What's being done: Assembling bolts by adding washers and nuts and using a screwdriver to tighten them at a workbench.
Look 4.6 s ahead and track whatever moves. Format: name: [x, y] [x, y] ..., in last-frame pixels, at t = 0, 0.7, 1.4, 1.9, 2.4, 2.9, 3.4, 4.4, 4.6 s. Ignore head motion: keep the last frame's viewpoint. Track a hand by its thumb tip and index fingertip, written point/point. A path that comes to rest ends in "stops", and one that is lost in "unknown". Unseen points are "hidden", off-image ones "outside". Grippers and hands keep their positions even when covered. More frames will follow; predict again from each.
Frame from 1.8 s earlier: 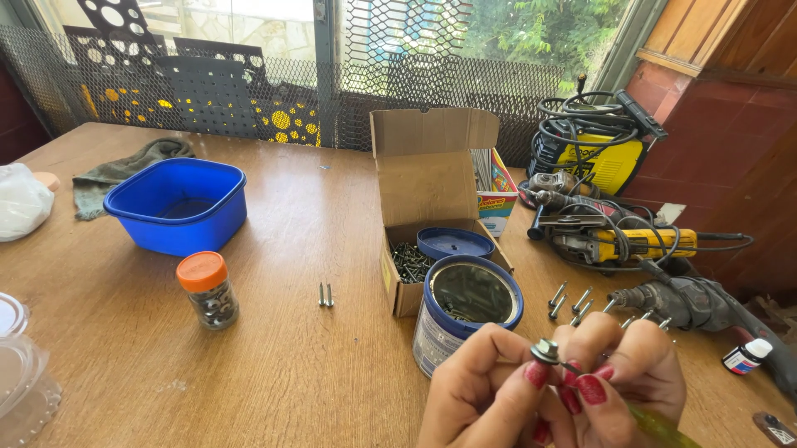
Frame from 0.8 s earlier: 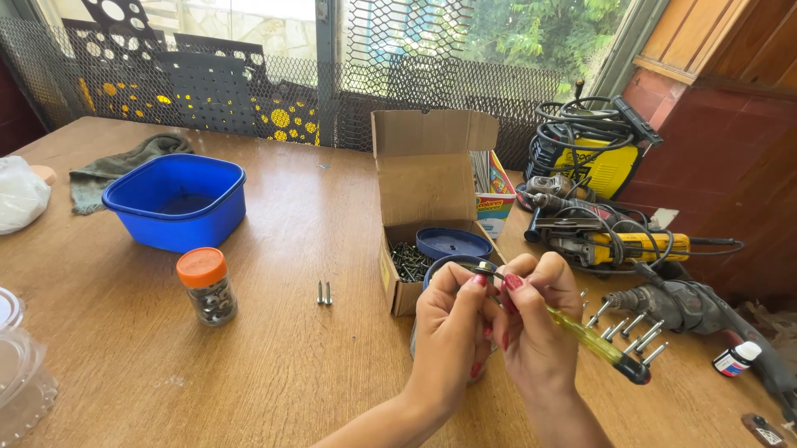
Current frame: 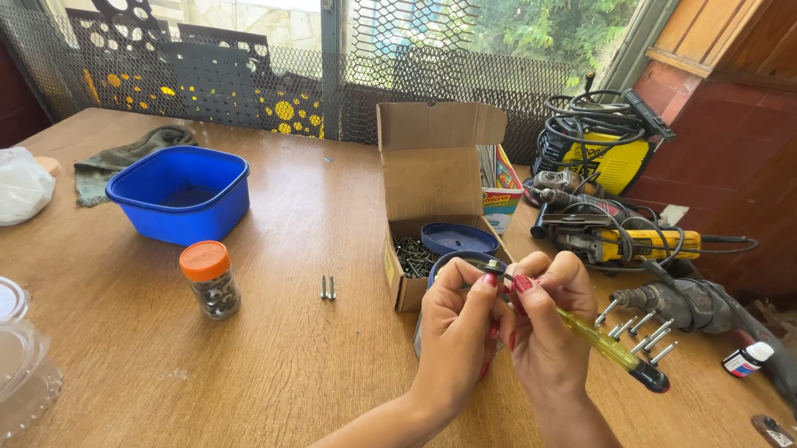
hex-head screw with washer: [494, 270] [498, 271] [500, 273] [504, 274] [504, 274] [505, 274] [505, 276] [509, 285] [511, 285]
yellow-handled screwdriver: [585, 332] [591, 337] [592, 337] [598, 338] [597, 334] [597, 335] [598, 338] [601, 346] [605, 342]
left hand: [488, 275]/[482, 297] [495, 276]/[483, 300] [498, 280]/[487, 300] [502, 280]/[488, 303] [504, 280]/[492, 304] [506, 284]/[491, 305] [508, 287]/[490, 309] [518, 297]/[495, 319] [519, 296]/[495, 319]
right hand: [523, 279]/[543, 293] [523, 284]/[546, 297] [528, 283]/[548, 298] [530, 282]/[552, 297] [531, 281]/[551, 296] [532, 283]/[552, 298] [531, 287]/[554, 300] [532, 292]/[554, 308] [538, 295]/[559, 307]

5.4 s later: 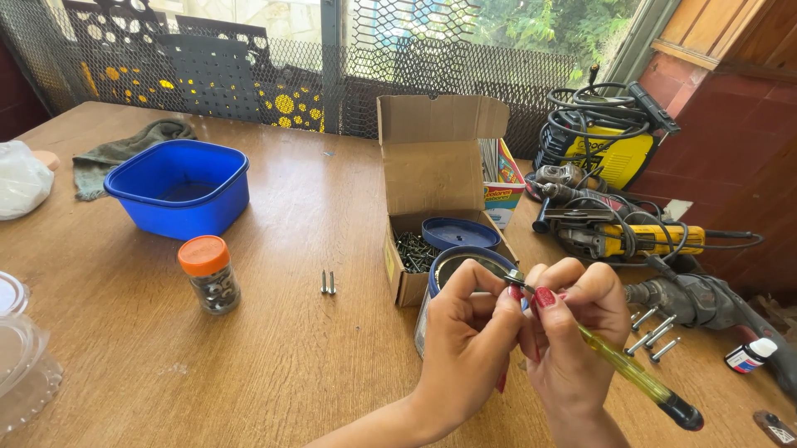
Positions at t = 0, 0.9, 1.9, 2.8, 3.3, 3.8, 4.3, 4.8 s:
yellow-handled screwdriver: [610, 353] [612, 357] [606, 367] stops
left hand: [514, 289]/[496, 314] [525, 299]/[504, 321] [517, 295]/[501, 315] [524, 303]/[501, 322] [528, 306]/[503, 326] [512, 288]/[508, 311] [513, 291]/[506, 312] [515, 295]/[507, 318]
right hand: [546, 295]/[571, 312] [541, 295]/[567, 311] [546, 303]/[571, 321] [545, 306]/[572, 324] [545, 309]/[571, 324] [558, 306]/[587, 322] [552, 305]/[579, 323] [552, 307]/[578, 324]

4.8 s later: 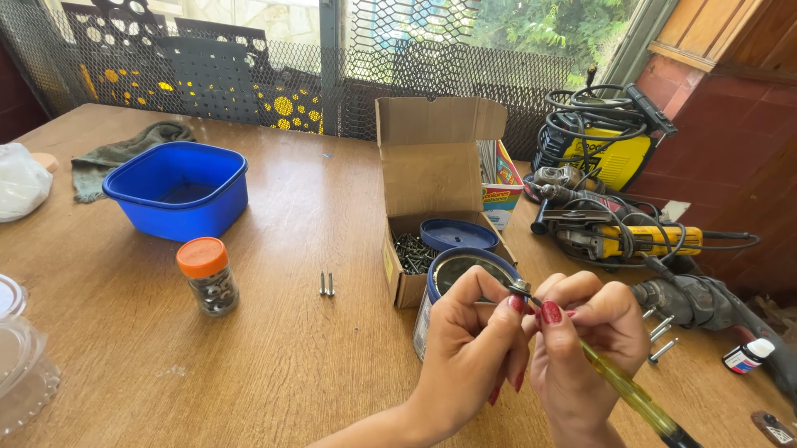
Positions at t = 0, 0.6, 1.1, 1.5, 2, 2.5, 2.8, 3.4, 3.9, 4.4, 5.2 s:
hex-head screw with washer: [519, 289] [525, 294] [523, 293] [522, 294] [519, 290] [522, 291] [517, 287] [521, 286] [521, 290] [514, 285] [511, 271]
left hand: [513, 296]/[506, 319] [525, 303]/[507, 326] [522, 302]/[506, 324] [520, 303]/[505, 326] [516, 298]/[503, 321] [522, 300]/[505, 324] [511, 294]/[504, 316] [512, 292]/[511, 318] [513, 297]/[503, 317] [510, 293]/[497, 315] [504, 277]/[509, 301]

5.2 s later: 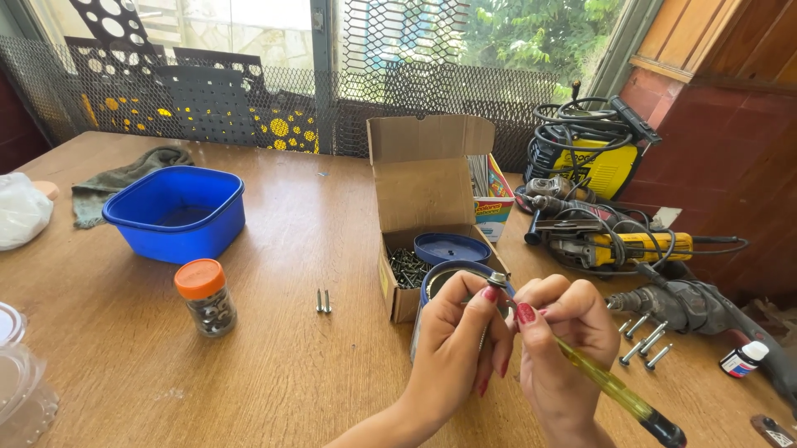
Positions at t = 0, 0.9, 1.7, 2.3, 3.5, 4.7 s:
yellow-handled screwdriver: [594, 372] [611, 373] [601, 375] [600, 375] [594, 379] [608, 368]
left hand: [490, 288]/[496, 312] [506, 296]/[513, 313] [496, 299]/[505, 328] [500, 303]/[501, 328] [494, 299]/[504, 327] [506, 296]/[527, 321]
right hand: [527, 311]/[550, 326] [546, 311]/[573, 325] [532, 313]/[558, 330] [535, 315]/[559, 330] [534, 319]/[558, 334] [542, 304]/[570, 319]

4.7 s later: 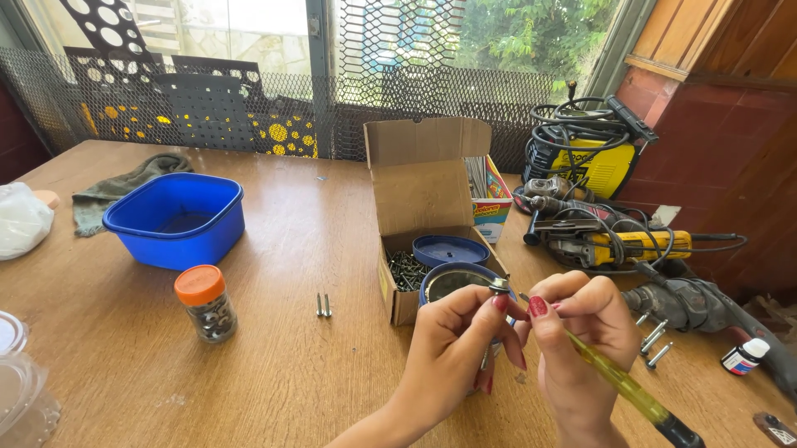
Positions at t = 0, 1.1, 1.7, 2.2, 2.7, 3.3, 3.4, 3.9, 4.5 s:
hex-head screw with washer: [498, 289] [502, 298] [505, 300] [507, 301] [495, 303] [492, 318] [493, 318] [504, 302] [513, 306]
left hand: [502, 297]/[524, 321] [499, 304]/[501, 345] [503, 306]/[503, 346] [507, 308]/[503, 347] [496, 293]/[519, 341] [490, 302]/[498, 348] [491, 302]/[499, 348] [498, 307]/[501, 349] [516, 321]/[506, 359]
right hand: [538, 304]/[566, 319] [532, 319]/[559, 330] [535, 320]/[563, 332] [531, 319]/[557, 331] [546, 308]/[569, 321] [530, 320]/[553, 327] stops

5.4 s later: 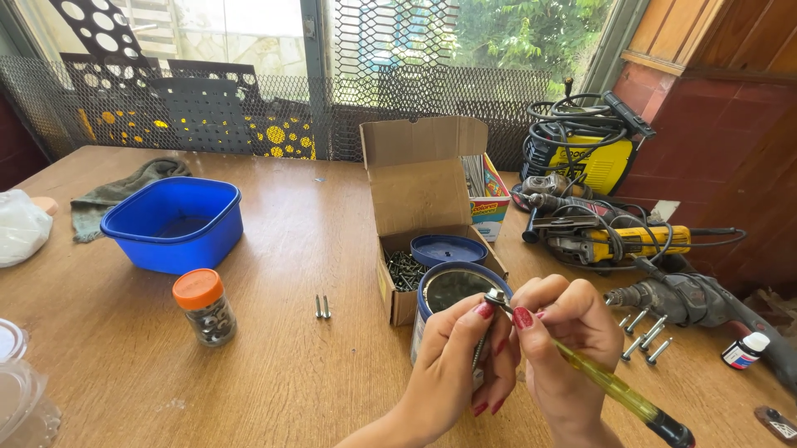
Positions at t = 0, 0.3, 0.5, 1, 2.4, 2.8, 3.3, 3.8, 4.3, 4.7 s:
hex-head screw with washer: [491, 314] [491, 314] [493, 311] [499, 302] [486, 319] [496, 305] [499, 302] [508, 302] [481, 331] [489, 331]
left hand: [488, 302]/[492, 348] [487, 301]/[491, 349] [489, 301]/[492, 348] [492, 305]/[493, 350] [488, 303]/[489, 348] [492, 306]/[489, 349] [495, 309]/[493, 356] [507, 311]/[504, 354] [485, 300]/[485, 350] [496, 305]/[495, 354]

